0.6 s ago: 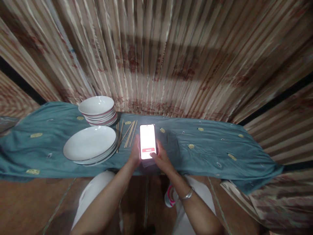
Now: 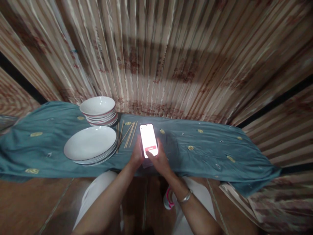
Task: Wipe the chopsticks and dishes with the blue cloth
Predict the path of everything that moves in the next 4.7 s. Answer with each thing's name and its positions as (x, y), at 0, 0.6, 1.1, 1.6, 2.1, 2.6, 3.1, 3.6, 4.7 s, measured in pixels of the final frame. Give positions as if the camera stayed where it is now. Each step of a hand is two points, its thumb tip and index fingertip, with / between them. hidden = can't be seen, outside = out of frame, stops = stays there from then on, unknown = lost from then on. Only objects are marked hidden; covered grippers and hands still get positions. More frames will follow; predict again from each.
smartphone: (149, 141) (147, 140) (176, 148) (225, 152) (232, 150) (237, 154) stops
blue cloth: (147, 163) (146, 164) (153, 158) (153, 154) (154, 154) (152, 155) (150, 155) (150, 154) (154, 151)
left hand: (139, 135)/(150, 133) (142, 135)/(150, 135) (155, 143)/(157, 146) (159, 149)/(159, 148) (157, 149)/(157, 147) (152, 150)/(153, 148) (142, 147)/(144, 146) (132, 147)/(135, 141) (134, 146)/(136, 139)
right hand: (147, 152)/(157, 138) (144, 154)/(156, 138) (175, 159)/(186, 147) (219, 157)/(234, 156) (228, 156)/(243, 157) (216, 149)/(229, 145) (153, 148)/(155, 146) (155, 146)/(154, 149) (159, 143)/(159, 146)

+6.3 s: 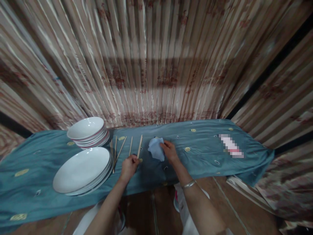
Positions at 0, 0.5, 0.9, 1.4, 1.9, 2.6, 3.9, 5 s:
blue cloth: (156, 149) (150, 153) (147, 156) (147, 154) (144, 155) (143, 157) (154, 147) (155, 147)
pair of wooden chopsticks: (139, 149) (146, 145) (149, 145) (149, 146) (146, 147) (146, 148) (150, 153) (149, 156)
left hand: (139, 158)/(138, 161) (148, 155)/(147, 156) (149, 159)/(148, 161) (149, 160)/(148, 162) (146, 158)/(144, 164) (145, 160)/(143, 165) (148, 162)/(148, 167) (147, 164)/(145, 170)
right hand: (160, 143)/(159, 145) (153, 145)/(153, 149) (149, 154)/(148, 153) (149, 150)/(149, 152) (145, 151)/(146, 152) (145, 153)/(146, 154) (156, 146)/(158, 146) (157, 144)/(159, 146)

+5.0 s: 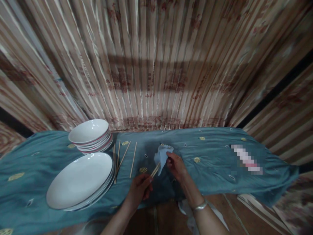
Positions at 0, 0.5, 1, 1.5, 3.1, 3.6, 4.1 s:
blue cloth: (163, 156) (147, 172) (165, 155) (155, 160) (148, 169) (167, 152) (161, 155)
pair of wooden chopsticks: (157, 168) (152, 161) (158, 166) (156, 162) (154, 160) (158, 163) (156, 162)
left hand: (154, 176)/(151, 182) (149, 172)/(147, 180) (153, 175)/(151, 180) (151, 171)/(150, 180) (149, 170)/(147, 181) (151, 173)/(150, 177) (148, 170)/(148, 176)
right hand: (165, 153)/(167, 155) (149, 168)/(150, 168) (167, 153)/(170, 154) (158, 159)/(160, 160) (150, 166)/(151, 166) (170, 150)/(173, 152) (163, 153)/(166, 155)

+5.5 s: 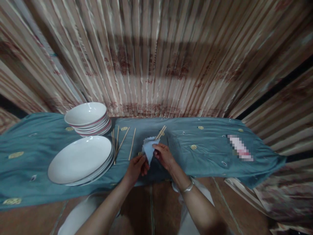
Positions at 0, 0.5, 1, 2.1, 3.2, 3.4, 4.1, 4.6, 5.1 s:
blue cloth: (150, 148) (148, 161) (144, 177) (143, 181) (144, 187) (143, 187) (143, 185) (145, 185) (146, 178)
pair of wooden chopsticks: (154, 143) (151, 144) (139, 152) (139, 155) (138, 154) (138, 154) (139, 154) (142, 155) (143, 155)
left hand: (149, 155)/(147, 163) (140, 148)/(141, 148) (143, 147)/(144, 148) (144, 149)/(141, 154) (143, 147)/(140, 149) (142, 146)/(141, 148) (143, 147)/(142, 149) (146, 148)/(145, 150) (147, 149)/(146, 151)
right hand: (152, 145)/(155, 147) (150, 154)/(151, 154) (143, 169)/(146, 170) (142, 174)/(146, 173) (142, 178)/(146, 177) (143, 178)/(147, 177) (142, 176)/(147, 175) (145, 174)/(150, 174) (144, 168)/(149, 169)

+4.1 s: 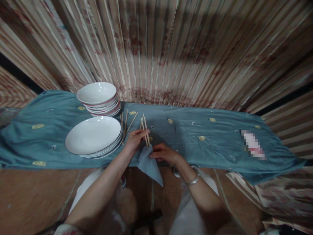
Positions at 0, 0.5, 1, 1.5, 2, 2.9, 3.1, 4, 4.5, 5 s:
blue cloth: (149, 165) (151, 165) (152, 159) (151, 168) (163, 162) (162, 142) (163, 141) (157, 140) stops
pair of wooden chopsticks: (147, 137) (150, 139) (150, 139) (148, 137) (148, 134) (158, 141) (158, 140) (159, 139) (156, 134) (188, 126)
left hand: (151, 130)/(149, 133) (154, 132)/(152, 135) (155, 134)/(153, 136) (150, 128)/(148, 131) (148, 126)/(146, 128) (159, 132)/(157, 134) (159, 132)/(157, 134) stops
right hand: (149, 157)/(153, 158) (151, 156)/(156, 157) (151, 150)/(155, 152) (151, 158)/(153, 160) (160, 156)/(163, 156) (165, 138)/(162, 137) (164, 138)/(162, 136) (163, 135)/(162, 133) (157, 140)/(155, 141) (187, 129)/(182, 132)

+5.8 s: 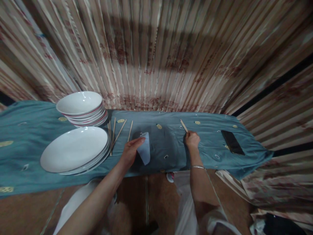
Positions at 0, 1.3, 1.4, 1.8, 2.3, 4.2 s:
blue cloth: (145, 148) (143, 149) (143, 149) (144, 147) (140, 142) (135, 148)
left hand: (145, 140)/(145, 139) (142, 141)/(143, 139) (143, 141)/(142, 139) (143, 142)/(143, 139) (141, 142)/(140, 137) (131, 149)/(132, 143)
right hand: (189, 133)/(186, 134) (179, 135)/(178, 132) (172, 137)/(169, 134) (145, 148)/(146, 137) (136, 151)/(139, 135) unknown

